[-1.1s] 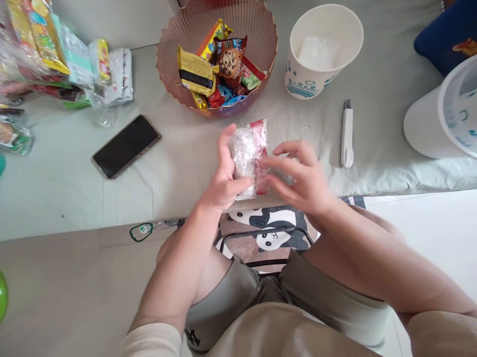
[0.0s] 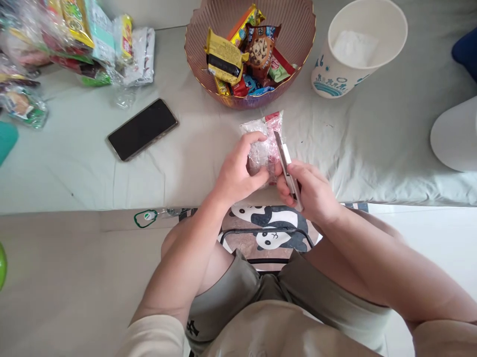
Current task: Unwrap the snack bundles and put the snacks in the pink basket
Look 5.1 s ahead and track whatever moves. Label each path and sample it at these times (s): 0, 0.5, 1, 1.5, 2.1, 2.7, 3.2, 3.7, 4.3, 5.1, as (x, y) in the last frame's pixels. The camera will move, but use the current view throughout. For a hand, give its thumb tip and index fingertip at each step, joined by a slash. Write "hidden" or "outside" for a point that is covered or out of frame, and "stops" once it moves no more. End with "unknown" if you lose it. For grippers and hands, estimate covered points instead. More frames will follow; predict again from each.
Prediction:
clear plastic wrap: (262, 144) (258, 138) (237, 131) (227, 136) (263, 148) (242, 166) (267, 182) (279, 156) (273, 153) (266, 145)
white snack bar: (259, 151) (252, 148) (226, 141) (217, 144) (255, 153) (235, 155) (264, 179) (276, 166) (276, 161) (277, 156)
red and green snack bar: (274, 139) (268, 132) (245, 123) (232, 128) (270, 142) (253, 151) (277, 183) (292, 161) (282, 160) (292, 146)
white utility knife: (288, 171) (277, 176) (270, 185) (330, 141) (348, 145) stops
left hand: (267, 171)/(267, 141) (269, 169)/(257, 142) (248, 155)/(225, 129) (207, 134)/(197, 126) (264, 159)/(256, 139) (235, 139)/(220, 118) (268, 180)/(269, 140) (274, 156)/(263, 133) (281, 181)/(267, 193) (260, 171)/(244, 156)
right hand: (280, 161)/(276, 175) (264, 168)/(270, 184) (257, 183)/(266, 199) (325, 148)/(323, 139) (268, 177)/(266, 174) (260, 221)/(253, 223) (306, 141)/(302, 153) (284, 161)/(279, 149) (273, 170)/(287, 159) (267, 182)/(273, 165)

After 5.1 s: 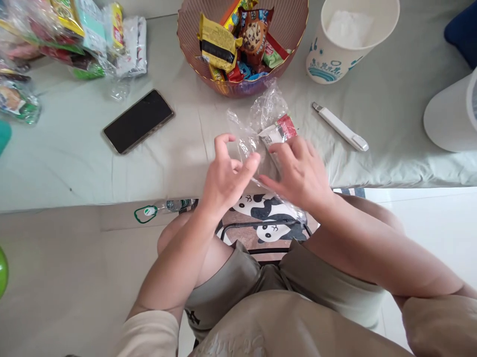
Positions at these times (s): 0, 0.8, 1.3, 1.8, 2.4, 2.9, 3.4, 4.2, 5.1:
clear plastic wrap: (262, 134) (257, 155) (249, 145) (253, 157) (238, 167) (252, 158) (256, 155) (239, 147) (239, 147)
white snack bar: (272, 141) (251, 160) (251, 160) (251, 160) (251, 160) (251, 160) (251, 160) (244, 150) (236, 135)
red and green snack bar: (287, 132) (272, 155) (272, 155) (272, 155) (272, 155) (272, 155) (272, 155) (267, 163) (291, 155)
left hand: (256, 158)/(240, 144) (210, 171)/(205, 133) (255, 195)/(263, 161) (215, 204)/(212, 205) (166, 114)/(161, 108) (202, 116)/(200, 112) (211, 133)/(203, 114) (244, 169)/(240, 147) (232, 149)/(227, 134)
right hand: (264, 170)/(270, 152) (318, 155)/(315, 144) (278, 190)/(270, 156) (300, 194)/(304, 198) (265, 158)/(280, 116) (300, 102)/(303, 101) (318, 96)/(320, 87) (267, 157)/(256, 162) (297, 140)/(289, 140)

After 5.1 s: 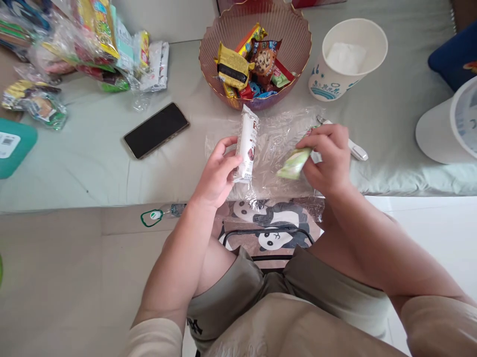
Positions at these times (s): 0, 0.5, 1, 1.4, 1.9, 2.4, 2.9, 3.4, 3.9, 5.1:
clear plastic wrap: (268, 159) (268, 159) (268, 159) (268, 159) (264, 159) (271, 154) (270, 156) (267, 166) (263, 172) (258, 168)
white snack bar: (247, 144) (295, 153) outside (255, 52) stops
red and green snack bar: (296, 163) (313, 131) outside (279, 60) stops
left hand: (245, 156)/(240, 142) (277, 181)/(286, 153) (290, 187)/(291, 167) (290, 192)/(293, 174) (224, 143)/(198, 126) (228, 135)/(219, 137) (228, 150)/(210, 133) (217, 146)/(199, 150) (217, 161)/(195, 162) (214, 150)/(199, 158)
right hand: (303, 149)/(296, 149) (283, 157)/(290, 140) outside (308, 121)/(319, 106) (333, 115)/(327, 119) (320, 138)/(341, 107) (316, 136)/(326, 142) (308, 148)/(318, 132) (307, 153)/(312, 158) (294, 174)/(288, 153)

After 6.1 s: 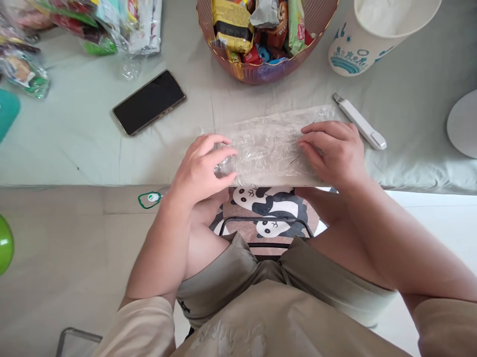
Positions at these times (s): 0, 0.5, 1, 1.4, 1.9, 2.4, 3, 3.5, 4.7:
clear plastic wrap: (267, 149) (263, 149) (265, 150) (266, 159) (269, 160) (264, 165) (261, 148) (285, 128) (279, 165)
left hand: (233, 170)/(238, 159) (222, 153)/(228, 156) (221, 159)/(224, 168) (225, 176)/(220, 188) (230, 169)/(227, 176) (244, 160)/(242, 162) (238, 137)/(229, 151) (267, 156)/(255, 162) (257, 140)/(254, 139)
right hand: (303, 140)/(296, 146) (299, 152)/(291, 143) (316, 152)/(301, 155) (300, 173)/(301, 182) (296, 177)/(304, 183) (297, 173)/(290, 173) (306, 158)/(313, 116) (299, 144)/(293, 141) (286, 148)/(329, 81)

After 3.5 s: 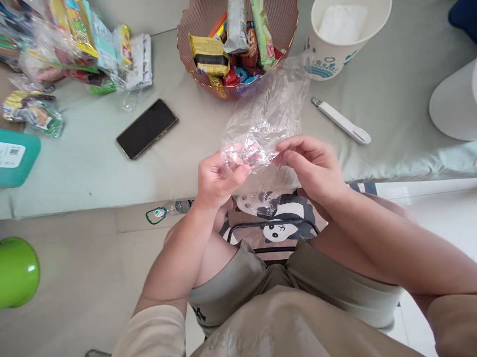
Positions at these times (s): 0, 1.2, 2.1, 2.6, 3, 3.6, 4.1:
clear plastic wrap: (265, 139) (265, 173) (263, 151) (265, 184) (266, 216) (265, 207) (266, 171)
left hand: (250, 167)/(243, 172) (237, 155)/(239, 151) (257, 154)/(238, 135) unknown
right hand: (280, 151)/(275, 150) (271, 156)/(298, 93) (283, 137)/(282, 112) (310, 145)/(319, 109) (266, 186)/(261, 173) (267, 164)/(277, 159) (279, 152)/(280, 129)

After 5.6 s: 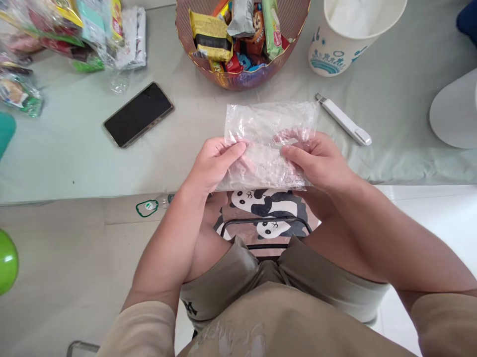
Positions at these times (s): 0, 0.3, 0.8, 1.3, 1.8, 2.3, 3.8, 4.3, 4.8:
clear plastic wrap: (268, 145) (273, 144) (260, 151) (261, 164) (259, 156) (264, 156) (359, 7) hidden hidden
left hand: (250, 143)/(248, 153) (239, 141)/(237, 141) (248, 154)/(235, 139) (260, 161)/(246, 116) (240, 152)/(240, 136) (263, 162)/(265, 141) (261, 138)/(255, 127) (260, 142)/(255, 132) (195, 106)/(209, 120)
right hand: (273, 147)/(275, 147) (296, 130)/(296, 130) (288, 139)/(297, 146) (258, 187)/(261, 180) (260, 180)/(271, 183) (263, 166)/(264, 161) (356, 1)/(386, 12) unknown

